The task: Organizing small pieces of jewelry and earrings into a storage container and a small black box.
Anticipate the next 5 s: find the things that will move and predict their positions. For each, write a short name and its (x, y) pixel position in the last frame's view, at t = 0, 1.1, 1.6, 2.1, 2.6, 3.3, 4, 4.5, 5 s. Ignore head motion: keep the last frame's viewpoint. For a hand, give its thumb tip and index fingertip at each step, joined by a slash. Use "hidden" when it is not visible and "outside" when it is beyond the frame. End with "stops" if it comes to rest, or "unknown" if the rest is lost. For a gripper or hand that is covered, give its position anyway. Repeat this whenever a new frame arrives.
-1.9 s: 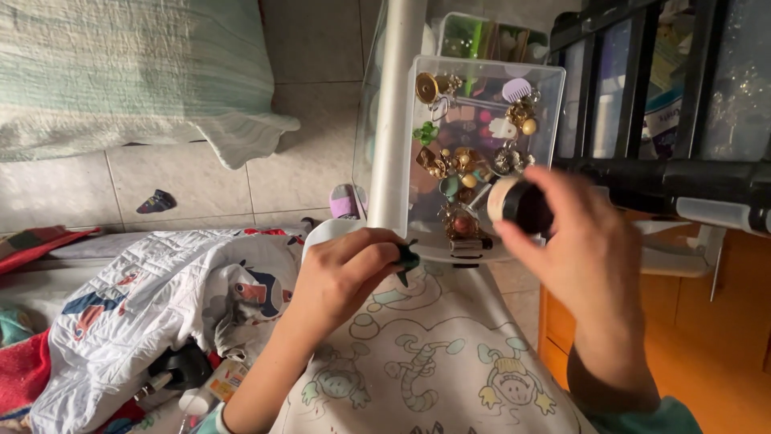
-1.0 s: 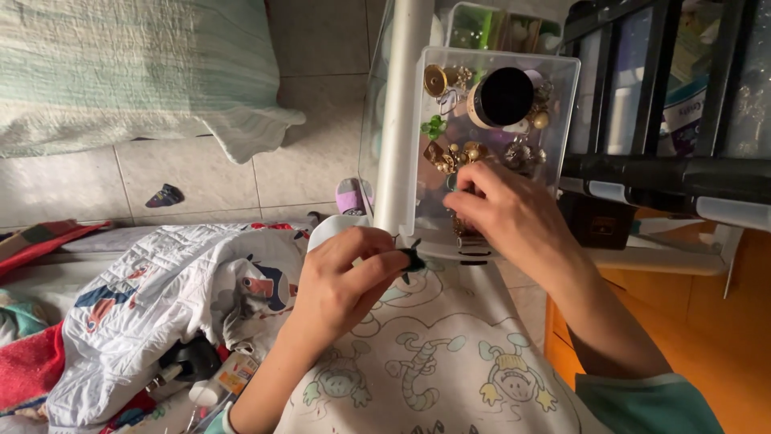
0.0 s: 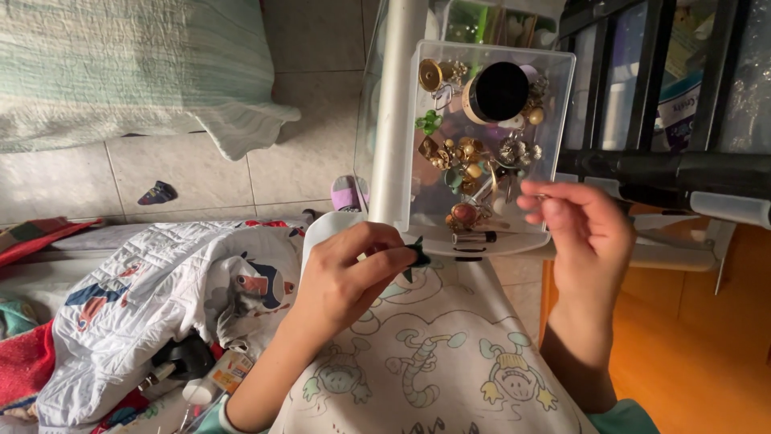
small round jar with black lid: (496, 93) (496, 93) (496, 93) (496, 93) (496, 93) (501, 121) (510, 124) (517, 127) (517, 127)
dark green flower earring: (416, 256) (454, 218) (454, 218) (452, 213) (451, 213) (444, 211) (441, 210) (446, 197) (447, 191)
left hand: (403, 266)/(409, 255) (431, 256)/(454, 230) (429, 251)/(449, 231) (433, 242)/(446, 227) (432, 239)/(445, 226) (425, 240)/(440, 223) (421, 236)/(434, 222) (440, 228)/(444, 211) (438, 217)/(443, 203)
right hand: (546, 201)/(544, 189) (483, 248)/(476, 230) (520, 170)/(528, 142) (496, 207)/(501, 175) (497, 168)/(510, 131) (479, 131)/(493, 107) (462, 133)/(470, 117) (511, 160)/(516, 152) (469, 217)/(477, 209)

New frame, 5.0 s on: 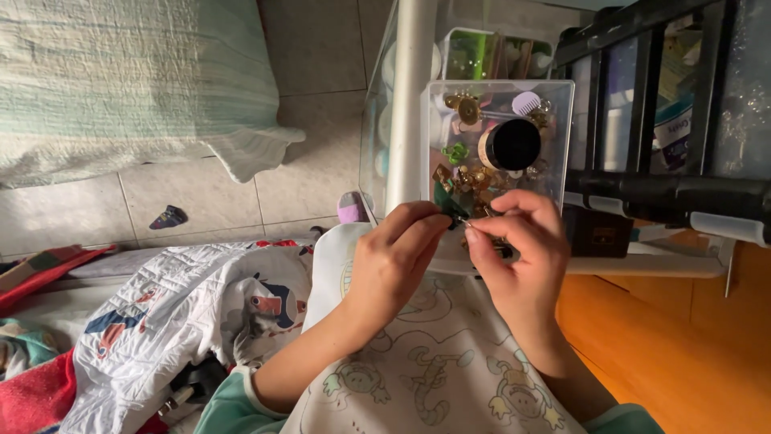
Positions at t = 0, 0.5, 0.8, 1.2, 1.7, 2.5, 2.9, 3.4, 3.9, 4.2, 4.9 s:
dark green flower earring: (448, 205) (448, 203) (473, 209) (476, 234) (462, 234) (461, 237) (464, 233) (467, 246) (475, 250) (489, 249) (486, 237)
left hand: (440, 231)/(445, 217) (440, 240)/(450, 221) (449, 246)/(457, 218) (468, 255)/(483, 197) (446, 247)/(470, 195) (446, 246)/(464, 190) (451, 247)/(462, 186) (464, 243)/(473, 203) (477, 248)/(483, 209) (474, 259)/(498, 218) (505, 272)/(496, 192)
right hand: (470, 230)/(477, 222) (467, 234)/(470, 215) (482, 242)/(489, 225) (480, 255)/(487, 237) (455, 122)/(485, 100) (467, 138)/(478, 122) (514, 211)/(532, 206) (474, 251)/(485, 237) (479, 251)/(484, 234) (494, 246)/(497, 226) (497, 232)/(500, 216)

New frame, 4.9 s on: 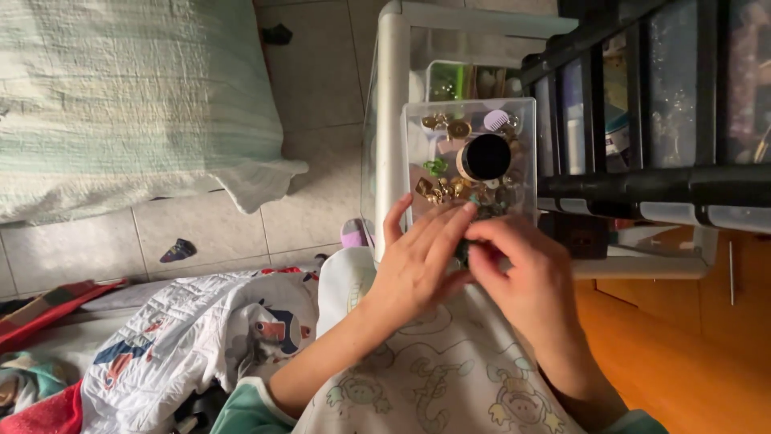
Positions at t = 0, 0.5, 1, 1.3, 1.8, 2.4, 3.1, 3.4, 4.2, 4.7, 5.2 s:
small round jar with black lid: (484, 158) (484, 158) (431, 146) (430, 155) (431, 157) stops
dark green flower earring: (464, 248) (435, 270) (397, 246) (399, 243) (406, 230) (434, 235) (436, 243) (430, 263) (398, 265) (383, 280) (384, 282)
left hand: (485, 280)/(467, 205) (448, 268)/(438, 251) (403, 247)/(408, 215) (400, 243)/(400, 216) (400, 234)/(406, 208) (419, 247)/(433, 221) (417, 255)/(437, 228) (413, 268)/(435, 243) (391, 261)/(395, 248) (375, 276)/(376, 265) (376, 278)/(377, 268)
right hand: (476, 244)/(476, 228) (469, 180)/(490, 122) (425, 170)/(433, 120) (429, 178)/(437, 133) (425, 181)/(430, 130) (479, 192)/(480, 168) (484, 176)/(483, 156) (549, 214)/(542, 202) (533, 243)/(530, 232) (522, 219)/(520, 210) (519, 239)/(527, 227)

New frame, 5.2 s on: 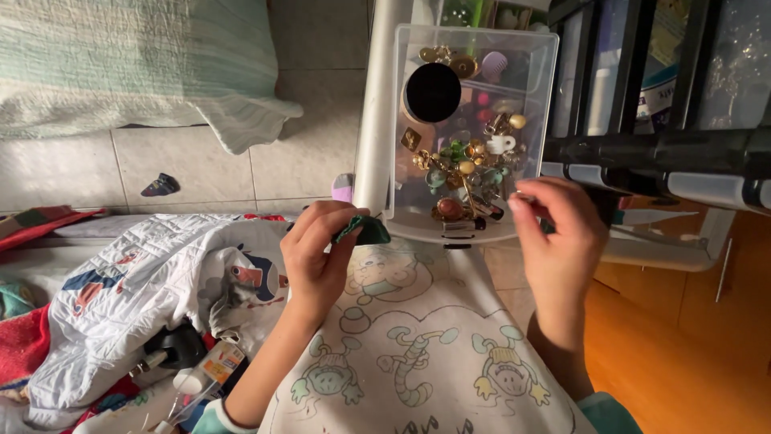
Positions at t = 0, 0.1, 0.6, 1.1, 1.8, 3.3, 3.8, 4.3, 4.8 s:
dark green flower earring: (365, 229) (367, 230) (361, 234) (371, 234) (437, 230) (437, 227) (441, 236) (451, 244) (442, 239)
tiny earring back: hidden hidden hidden (536, 194) (455, 231) (444, 222) hidden hidden hidden
left hand: (357, 225)/(358, 212) (358, 226)/(359, 213) (354, 232)/(354, 220) (363, 233)/(358, 218) (422, 233)/(431, 217) (434, 234)/(423, 219) (441, 248)/(430, 221) (448, 258)/(447, 222) (436, 253)/(434, 223)
right hand: (518, 196)/(529, 183) (506, 195)/(515, 181) (460, 174)/(463, 163) (547, 191)/(549, 175) (467, 228)/(466, 219) (453, 223)/(450, 215) (456, 235)/(452, 221) (459, 247)/(467, 241) (448, 244)/(458, 236)

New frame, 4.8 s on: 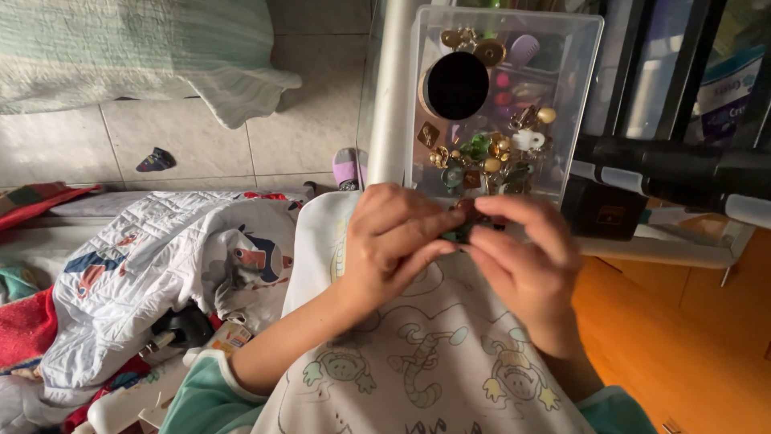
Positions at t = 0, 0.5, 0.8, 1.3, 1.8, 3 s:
dark green flower earring: (460, 231) (444, 192) (397, 197) (353, 192) (360, 202) (372, 185)
small thin gold earring: hidden hidden hidden hidden (500, 164) (613, 186)
left hand: (454, 246)/(454, 215) (458, 219)/(434, 138) (407, 219)/(393, 173) (367, 199)/(347, 167) (375, 205)/(357, 176) (373, 202)/(363, 147)
right hand: (465, 235)/(477, 228) (449, 208)/(474, 194) (477, 196)/(486, 183) (501, 197)/(512, 187) (508, 180)/(512, 149) (604, 183)/(606, 180)

